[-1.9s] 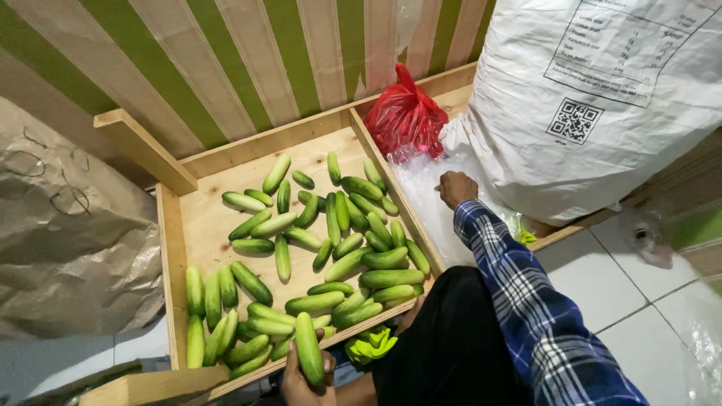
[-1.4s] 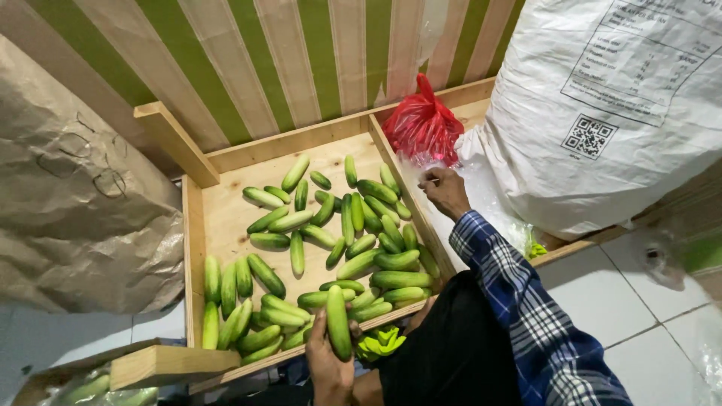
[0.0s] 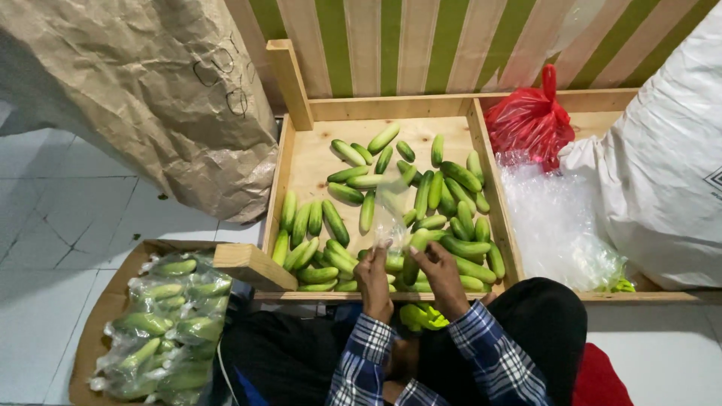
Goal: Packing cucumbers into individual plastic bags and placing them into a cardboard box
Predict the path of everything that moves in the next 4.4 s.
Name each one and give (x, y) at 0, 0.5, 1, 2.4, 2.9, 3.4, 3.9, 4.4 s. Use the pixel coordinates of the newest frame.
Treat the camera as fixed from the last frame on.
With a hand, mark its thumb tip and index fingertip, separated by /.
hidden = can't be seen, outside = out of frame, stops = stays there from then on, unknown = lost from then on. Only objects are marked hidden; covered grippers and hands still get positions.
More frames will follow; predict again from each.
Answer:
green cucumber: (414, 257) (420, 234) (419, 234) (433, 225) (410, 242) (410, 249) (413, 272) (413, 271)
small clear plastic bag: (390, 223) (377, 239) (396, 259) (398, 247) (404, 244) (408, 248) (410, 262) (411, 262)
left hand: (387, 237)/(392, 251) (396, 257)/(389, 260) (395, 241)/(393, 251) (381, 236)/(381, 236) (392, 231)/(394, 227) (392, 230)/(398, 230) (388, 238)/(388, 224) (405, 248)/(404, 210)
right hand: (413, 249)/(420, 257) (395, 248)/(401, 236) (395, 254)/(402, 235) (428, 249)/(432, 208) (419, 252)/(408, 234) (421, 252)/(412, 237) (416, 250)/(418, 249) (427, 252)/(430, 251)

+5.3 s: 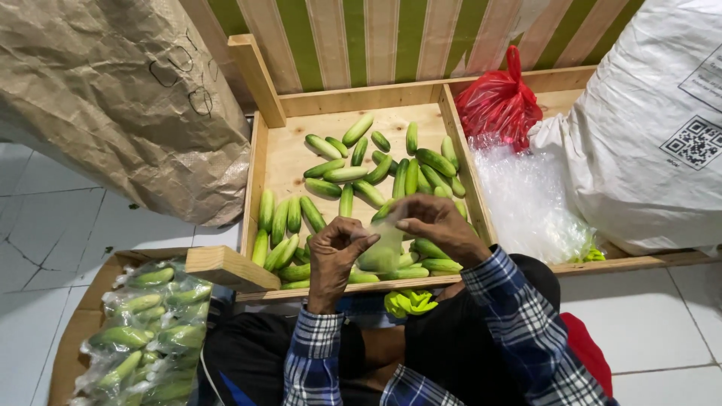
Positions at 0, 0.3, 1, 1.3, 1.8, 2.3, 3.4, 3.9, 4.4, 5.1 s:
green cucumber: (380, 256) (384, 251) (390, 242) (393, 247) (394, 244) (396, 255) (405, 249) (404, 252) (404, 255) (408, 287)
small clear plastic bag: (382, 245) (384, 241) (389, 234) (392, 238) (391, 230) (396, 246) (408, 237) (412, 210) (405, 238) (408, 276)
left hand: (380, 236)/(367, 235) (374, 234)/(364, 228) (374, 223)/(377, 217) (378, 218)/(375, 220) (388, 208)/(387, 210) (403, 213)/(396, 201) (408, 215)/(401, 208) (413, 209)/(409, 204) (399, 210)/(419, 214) (405, 230)/(410, 255)
right hand: (395, 224)/(391, 212) (395, 222)/(392, 214) (394, 218)/(392, 207) (392, 218)/(392, 207) (396, 223)/(391, 212) (400, 220)/(403, 211) (410, 220)/(409, 204) (408, 221)/(401, 205) (403, 216)/(404, 208) (411, 235)/(408, 228)

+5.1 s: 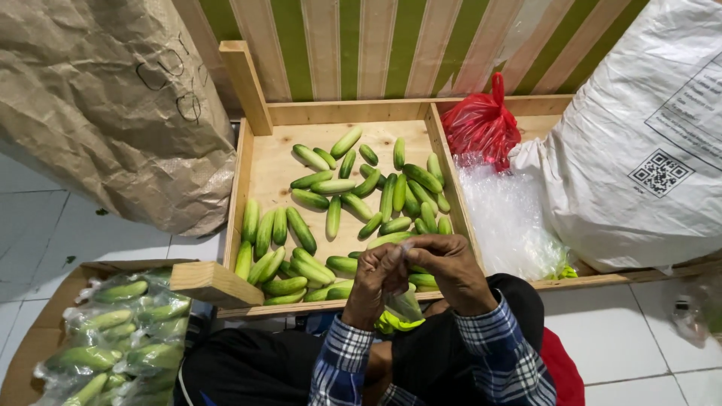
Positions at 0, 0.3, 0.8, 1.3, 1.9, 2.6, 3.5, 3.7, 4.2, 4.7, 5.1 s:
green cucumber: (403, 304) (385, 283) (384, 255) (363, 245) (384, 262) (389, 263) (375, 280) (378, 280) (381, 277) (381, 268) (381, 260)
small clear plastic bag: (403, 293) (387, 274) (383, 250) (370, 250) (384, 253) (386, 256) (371, 269) (376, 269) (379, 269) (380, 263) (379, 254)
left hand: (400, 247)/(404, 272) (401, 245)/(403, 266) (379, 251)/(394, 258) (375, 249)/(382, 244) (366, 245)/(368, 231) (374, 248)/(372, 245) (360, 262)/(361, 254) (364, 257)/(364, 250) (369, 259)/(364, 249) (371, 252)/(365, 251) (371, 248)/(366, 243)
right hand: (406, 252)/(403, 245) (399, 247)/(399, 238) (392, 245)/(391, 236) (399, 278)/(395, 273) (387, 256)/(383, 254) (376, 239)/(379, 236) (374, 259)/(367, 252) (375, 257)/(368, 252) (382, 259)/(374, 259) (384, 255)/(374, 255) (378, 248)/(370, 245)

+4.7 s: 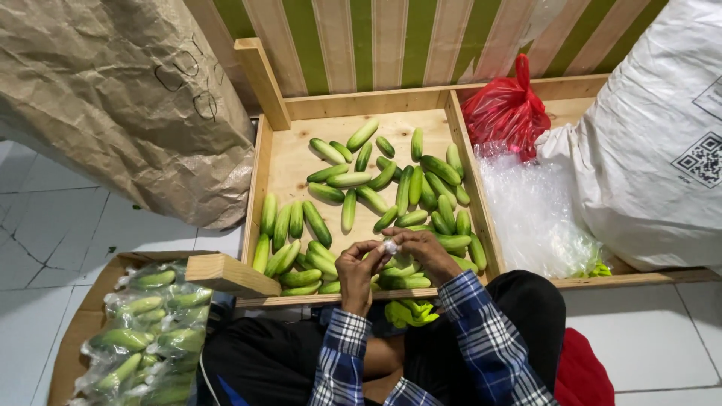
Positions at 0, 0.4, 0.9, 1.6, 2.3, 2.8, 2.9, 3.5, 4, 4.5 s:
green cucumber: (395, 264) (393, 255) (388, 264) (382, 269) (321, 277) (195, 338) (178, 348) (179, 353) (177, 362) (177, 362)
small clear plastic bag: (394, 258) (391, 250) (386, 257) (380, 262) (316, 273) (188, 336) (172, 345) (172, 353) (174, 361) (174, 361)
left hand: (386, 247)/(380, 245) (385, 243)/(380, 239) (375, 240)/(371, 244) (363, 245)/(364, 245) (273, 276)/(276, 276) (128, 349)/(130, 349) (111, 361)/(112, 362) (144, 355)/(144, 358) (135, 362)/(128, 363) (195, 324)/(204, 319)
right hand: (398, 250)/(389, 250) (391, 244)/(383, 240) (383, 256)/(383, 233) (385, 242)/(386, 238) (326, 289)/(323, 259) (208, 348)/(213, 317) (195, 355)/(193, 327) (186, 375)/(174, 355) (173, 381)/(196, 373) (257, 328)/(251, 324)

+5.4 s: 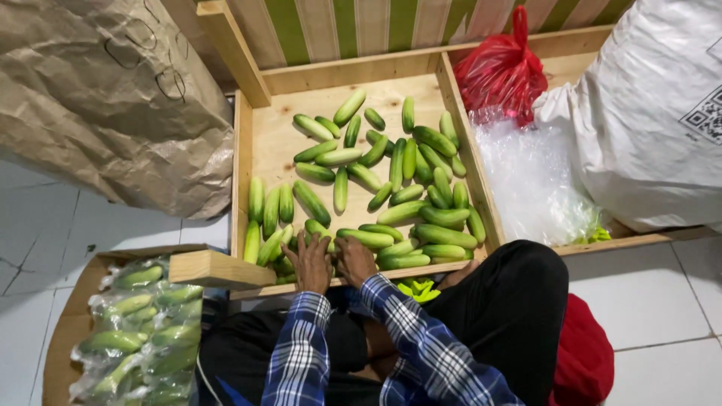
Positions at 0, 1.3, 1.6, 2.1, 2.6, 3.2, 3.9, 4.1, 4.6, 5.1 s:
green cucumber: (319, 235) (333, 224) (349, 240) (356, 241) (363, 261) (363, 264) (370, 263) (362, 260) (357, 260) (374, 266)
neon yellow cloth: (417, 291) (411, 285) (418, 254) (371, 277) (391, 256) (382, 282) (397, 280) (384, 273) (373, 297) (400, 287)
left hand: (327, 258)/(331, 239) (314, 219)/(336, 215) (329, 230)/(350, 218) (338, 240)/(355, 223) (348, 244)/(360, 219) (347, 244)/(361, 229) (364, 244)/(372, 219) (352, 244)/(358, 221) (364, 253)/(358, 224) (361, 237)/(376, 228)
right hand: (337, 258)/(334, 240) (434, 267)/(416, 261) (435, 241)/(442, 212) (386, 282)/(368, 272) (400, 265)/(388, 243) (399, 293)/(388, 282) (423, 275)/(393, 264) (407, 289)/(381, 268) (402, 306)/(372, 290) (412, 286)/(392, 255)

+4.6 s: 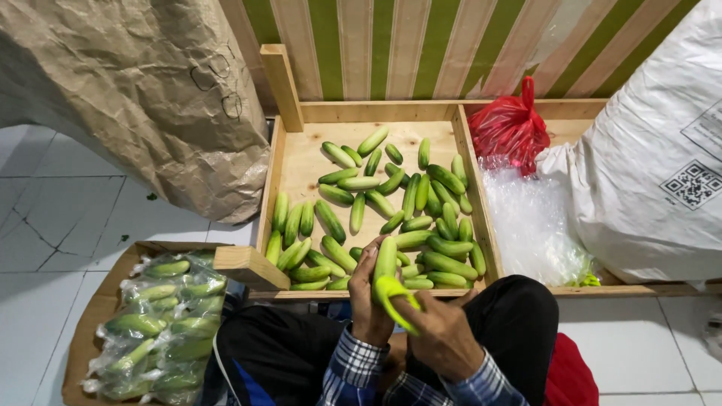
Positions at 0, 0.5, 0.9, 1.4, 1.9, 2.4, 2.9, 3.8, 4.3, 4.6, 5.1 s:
green cucumber: (385, 267) (398, 275) (394, 273) (393, 275) (388, 271) (386, 273) (378, 278) (371, 279) (361, 277) (358, 276) (365, 277)
neon yellow cloth: (396, 301) (419, 297) (412, 291) (415, 291) (392, 300) (395, 305) (422, 280) (410, 321) stops
left hand: (391, 262)/(389, 237) (390, 249)/(403, 242) (386, 254)/(398, 247) (385, 260)/(391, 248) (380, 256)/(386, 250) (379, 255)/(387, 248) (369, 261)/(378, 252) (362, 261)/(374, 255) (351, 261)/(365, 254) (349, 261)/(362, 253) (357, 259)/(370, 255)
right hand: (419, 314)/(394, 296) (427, 300)/(415, 267) (410, 303)/(409, 274) (430, 294)/(411, 257) (384, 324)/(389, 298) (398, 317)/(384, 304) (419, 279)/(428, 260) (446, 262)/(451, 265) (507, 240)/(506, 239) (526, 236)/(521, 238) (530, 215)/(523, 205)

